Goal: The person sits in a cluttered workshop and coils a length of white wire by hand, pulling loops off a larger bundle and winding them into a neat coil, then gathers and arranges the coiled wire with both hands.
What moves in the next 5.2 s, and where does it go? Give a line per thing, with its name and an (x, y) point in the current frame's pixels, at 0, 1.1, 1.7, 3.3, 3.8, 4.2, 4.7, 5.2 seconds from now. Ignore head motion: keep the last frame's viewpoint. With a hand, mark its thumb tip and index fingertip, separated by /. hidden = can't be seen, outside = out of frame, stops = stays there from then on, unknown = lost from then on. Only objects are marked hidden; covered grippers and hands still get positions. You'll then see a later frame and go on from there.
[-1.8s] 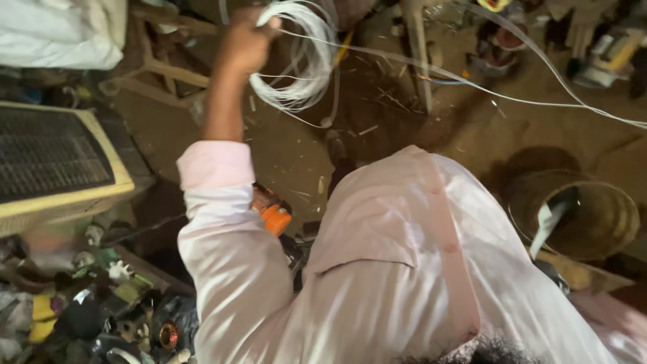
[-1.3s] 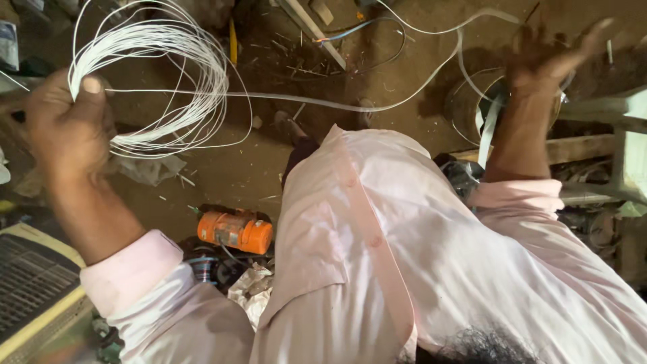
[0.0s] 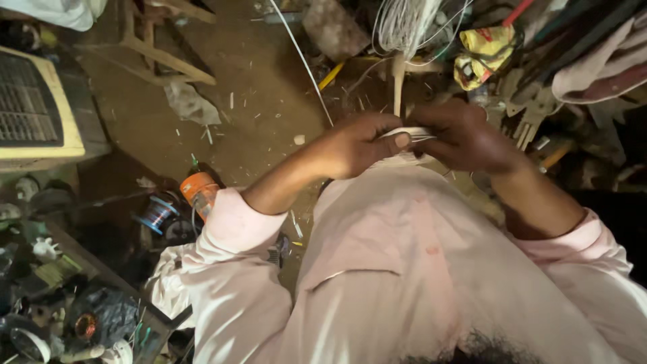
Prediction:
coil of white wire: (409, 135) (384, 99) (403, 98) (409, 111) (255, 108) (255, 106) (412, 143) (415, 157)
left hand: (408, 142)/(408, 145) (376, 112)/(366, 108) (384, 98)/(384, 112) (339, 113)/(332, 144) (145, 76)/(150, 112) (189, 66)/(194, 80) (406, 126)/(398, 120) (418, 133)/(409, 139)
right hand: (415, 146)/(407, 126) (396, 112)/(392, 101) (395, 106)/(404, 87) (424, 152)/(422, 121) (530, 181)/(544, 172) unknown

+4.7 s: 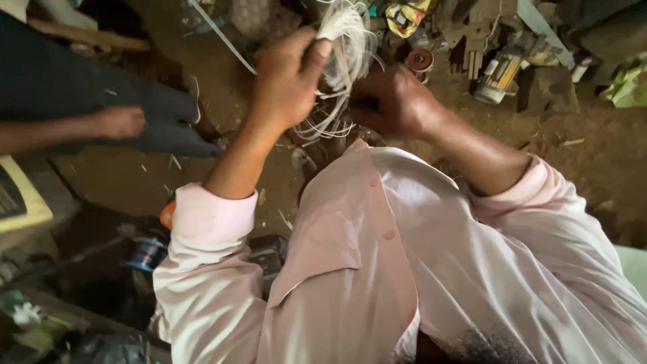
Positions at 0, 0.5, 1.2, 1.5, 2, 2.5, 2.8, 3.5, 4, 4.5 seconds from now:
coil of white wire: (342, 63) (353, 82) (255, 121) (212, 106) (187, 76) (259, 66) (319, 68) (334, 54) (330, 68) (347, 58)
left hand: (326, 40)/(319, 41) (345, 50)/(342, 65) (175, 123)/(181, 130) (113, 107)/(127, 120) (93, 85)/(120, 109) (207, 32)/(217, 42) (303, 6)/(301, 27) (327, 15)/(326, 37) (330, 13)/(334, 39) (316, 69)/(300, 33)
right hand: (353, 121)/(356, 107) (393, 57)/(394, 46) (437, 59)/(443, 40) (451, 72)/(451, 63) (511, 113)/(509, 104) (466, 111)/(465, 104) (321, 74)/(326, 45) (345, 11)/outside (336, 34)/(344, 16) (380, 25)/(385, 10)

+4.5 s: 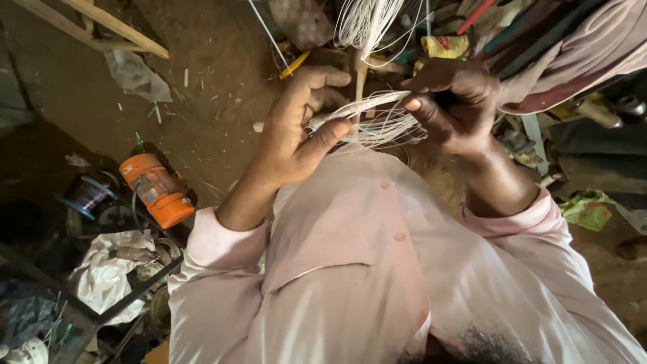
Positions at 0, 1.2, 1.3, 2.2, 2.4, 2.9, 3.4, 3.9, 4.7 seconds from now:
coil of white wire: (369, 117) (448, 149) (463, 153) (454, 172) (452, 171) (444, 167) (434, 176) (442, 188) (451, 168)
left hand: (342, 122)/(340, 82) (437, 121)/(441, 109) (443, 140)/(447, 130) (434, 154)/(431, 138) (436, 160)/(439, 140) (435, 158)/(422, 158) (430, 160)/(429, 159) (426, 198)/(421, 190) (426, 177)/(438, 175)
right hand: (405, 101)/(413, 90) (486, 131)/(488, 119) (496, 145)/(496, 133) (499, 170)/(489, 153) (495, 165)/(487, 150) (466, 156)/(482, 142) (462, 171)/(463, 164) (443, 198)/(445, 204) (458, 189)/(460, 185)

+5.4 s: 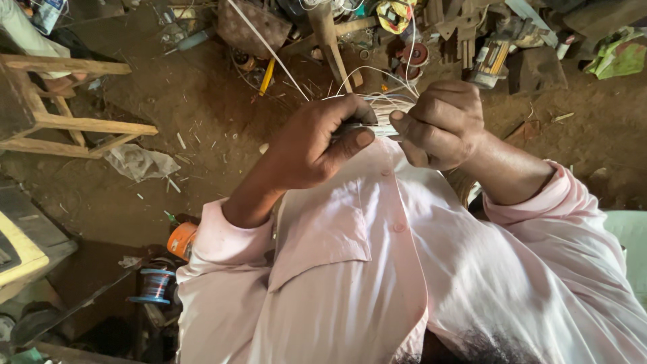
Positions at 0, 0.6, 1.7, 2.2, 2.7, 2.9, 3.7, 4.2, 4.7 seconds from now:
coil of white wire: (384, 113) (390, 120) (382, 108) (392, 106) (349, 98) (364, 101) (353, 110) (371, 101) (379, 103)
left hand: (376, 141)/(367, 124) (374, 138)/(368, 121) (379, 128)/(369, 118) (382, 120)/(375, 113) (378, 131)/(372, 125) (380, 123)/(374, 118) (384, 134)/(386, 124) (376, 119)/(378, 105) (374, 114)/(371, 108)
right hand: (401, 117)/(402, 121) (408, 135)/(407, 114) (396, 124)/(407, 116) (408, 122)/(412, 107) (394, 127)/(391, 117) (400, 127)/(399, 112) (398, 119)/(394, 118) (394, 128)/(401, 106) (410, 117)/(403, 100)

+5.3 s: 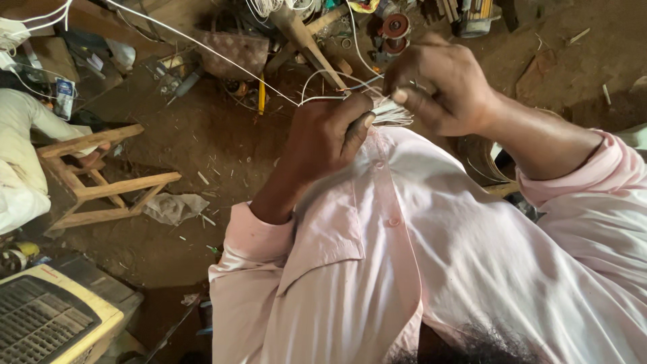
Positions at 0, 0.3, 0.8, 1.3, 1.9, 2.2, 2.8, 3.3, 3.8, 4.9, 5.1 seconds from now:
coil of white wire: (372, 109) (346, 102) (381, 118) (379, 121) (369, 122) (370, 117) (373, 105) (376, 112) (347, 104) (348, 99) (347, 93)
left hand: (371, 116)/(369, 109) (372, 122)/(369, 113) (361, 127)/(365, 96) (369, 139)/(369, 107) (352, 122)/(346, 115) (357, 124)/(353, 113) (353, 117)/(350, 108) (331, 109)/(323, 116) (311, 108)/(319, 98) (312, 101)/(307, 101) (318, 97)/(311, 91)
right hand: (390, 92)/(401, 84) (384, 87)/(394, 82) (390, 98)/(391, 94) (411, 107)/(400, 95) (387, 105)/(401, 94) (385, 117)/(393, 105) (386, 131)/(400, 128) (415, 108)/(422, 105) (359, 126)/(353, 120) (369, 129)/(364, 117) (362, 122)/(361, 115)

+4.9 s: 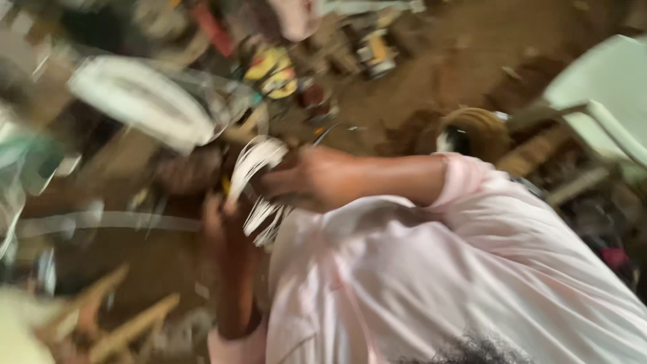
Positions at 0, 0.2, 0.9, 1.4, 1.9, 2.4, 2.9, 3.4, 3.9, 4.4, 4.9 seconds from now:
coil of white wire: (258, 187) (254, 184) (258, 173) (261, 171) (265, 177) (257, 182) (260, 175) (259, 184) (269, 190) (249, 201) (244, 202)
left hand: (231, 202)/(234, 201) (232, 198)/(230, 193) (257, 190)/(252, 192) (257, 192)/(262, 197) (256, 194)/(257, 197) (244, 196)/(243, 192) (249, 192)/(240, 188) (251, 191)/(245, 188) (262, 193)/(256, 191) (272, 209)/(268, 204) (255, 208)/(252, 200)
right hand: (280, 204)/(270, 198) (276, 200)/(271, 195) (268, 198)/(275, 190) (274, 202)/(275, 192) (287, 199)/(278, 187) (306, 194)/(290, 196) (277, 197)/(263, 194) (280, 200)/(272, 197) (296, 194)/(284, 193) (264, 196)/(252, 181) (273, 191)/(257, 184)

